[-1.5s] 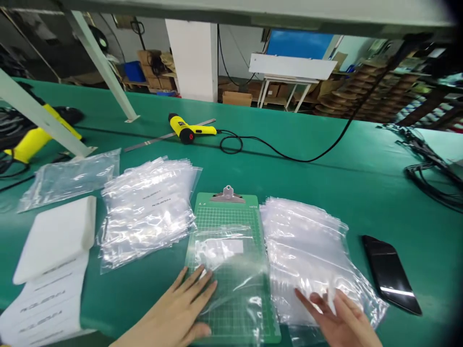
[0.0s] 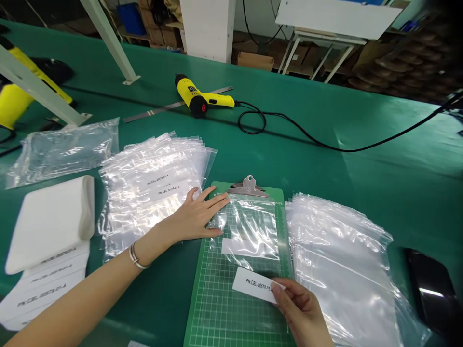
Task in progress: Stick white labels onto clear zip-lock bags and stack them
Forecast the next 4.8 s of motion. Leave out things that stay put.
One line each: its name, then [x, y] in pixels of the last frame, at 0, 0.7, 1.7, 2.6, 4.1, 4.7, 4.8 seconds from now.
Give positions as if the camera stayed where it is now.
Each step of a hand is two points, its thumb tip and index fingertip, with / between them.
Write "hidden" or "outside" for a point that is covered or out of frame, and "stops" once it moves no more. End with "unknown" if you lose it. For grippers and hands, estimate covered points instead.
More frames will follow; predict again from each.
white printed label: [258, 285] [272, 271] [269, 253] [244, 249] stops
left hand: [225, 232]/[231, 199] [223, 247]/[230, 200] [221, 246]/[230, 200] [221, 245]/[230, 199] [221, 247]/[230, 200] [219, 242]/[229, 200] [226, 247]/[236, 211]
right hand: [274, 284]/[268, 282] [286, 273]/[285, 270] [282, 253]/[281, 253] [255, 244]/[253, 248] [252, 242]/[252, 245] [254, 241]/[250, 248] [253, 240]/[250, 247]

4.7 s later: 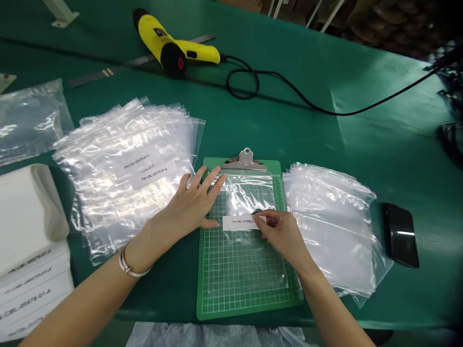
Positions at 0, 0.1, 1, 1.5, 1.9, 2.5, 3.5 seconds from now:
white printed label: [243, 223] [242, 223] [245, 219] [237, 219] [240, 219] [241, 205] hidden
clear zip-lock bag: [246, 233] [248, 234] [248, 234] [240, 232] [241, 232] [251, 210] [144, 194]
left hand: [218, 221]/[225, 177] [227, 225]/[234, 188] [234, 249]/[246, 223] [234, 258]/[240, 215] [234, 251]/[233, 209] [240, 158]/[226, 162] [142, 166]/[139, 146]
right hand: [254, 216]/[250, 222] [254, 215]/[250, 222] [274, 214]/[267, 221] [235, 240]/[237, 211] [262, 239]/[271, 216] [263, 232]/[270, 204] [174, 204]/[170, 185]

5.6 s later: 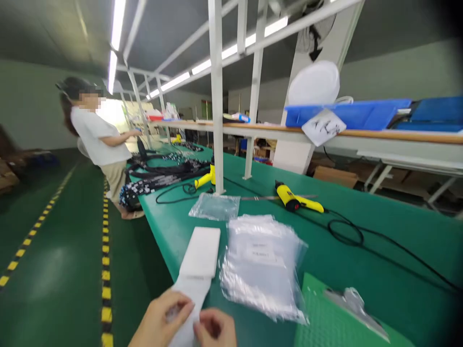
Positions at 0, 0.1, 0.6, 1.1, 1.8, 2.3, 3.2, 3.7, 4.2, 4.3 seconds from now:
white printed label: hidden [188, 320] [157, 288] [148, 283] outside outside hidden outside outside outside
folded white strip of labels: [196, 275] [198, 273] [196, 279] [196, 279] [206, 265] stops
left hand: [199, 316]/[196, 310] [200, 318]/[199, 314] [147, 272]/[148, 277] [133, 273]/[136, 278] outside outside outside outside [339, 345]/[338, 313] [340, 345]/[339, 315]
right hand: [191, 320]/[193, 320] [194, 326]/[193, 324] [204, 341]/[205, 343] [200, 316]/[200, 328] outside unknown

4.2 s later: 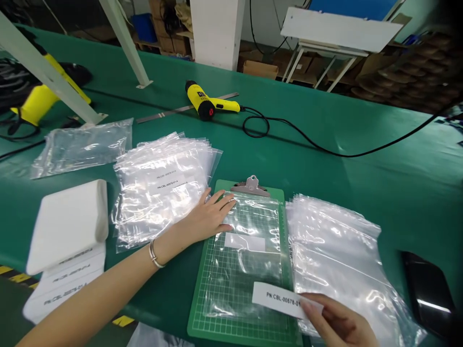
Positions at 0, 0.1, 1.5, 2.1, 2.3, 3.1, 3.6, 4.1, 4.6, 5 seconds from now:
white printed label: [270, 281] [267, 272] [258, 242] [272, 224] [278, 194] [271, 184] [247, 242] [248, 243] [249, 242] [245, 242]
left hand: [232, 228]/[237, 202] [234, 226]/[238, 203] [225, 236]/[233, 197] stops

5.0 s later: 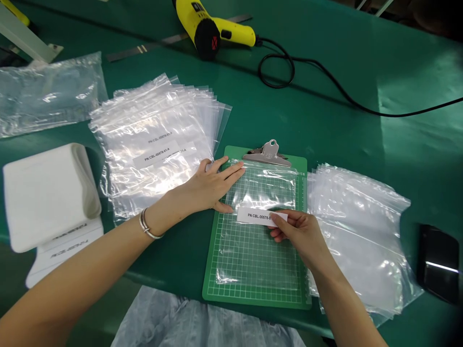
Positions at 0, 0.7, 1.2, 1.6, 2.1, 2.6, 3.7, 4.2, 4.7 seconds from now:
white printed label: [261, 217] [260, 216] [260, 216] [260, 216] [260, 216] [261, 216] [273, 220] [274, 220] [266, 217]
right hand: [269, 214]/[267, 216] [267, 214]/[267, 215] [268, 214]/[267, 214] [267, 213]/[267, 215] [266, 213]/[266, 215] [268, 212]/[263, 214] [284, 207]/[289, 228] [284, 223]/[296, 188] [277, 235]/[295, 211]

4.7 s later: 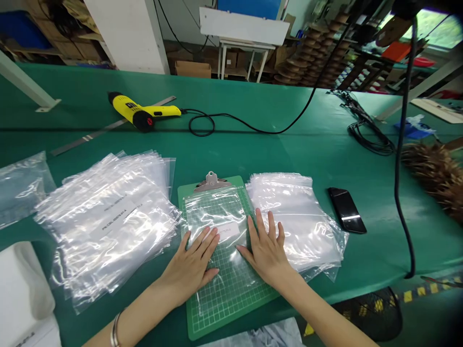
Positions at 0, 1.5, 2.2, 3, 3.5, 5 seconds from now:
white printed label: [223, 232] hidden [112, 212] stops
clear zip-lock bag: [223, 244] [121, 226] [116, 227] stops
folded white strip of labels: [23, 299] [23, 299] outside outside outside outside
left hand: [218, 273]/[223, 239] [115, 224]/[104, 203] outside outside outside outside
right hand: [241, 244]/[247, 218] [145, 237]/[151, 214] outside/[130, 312] outside outside outside

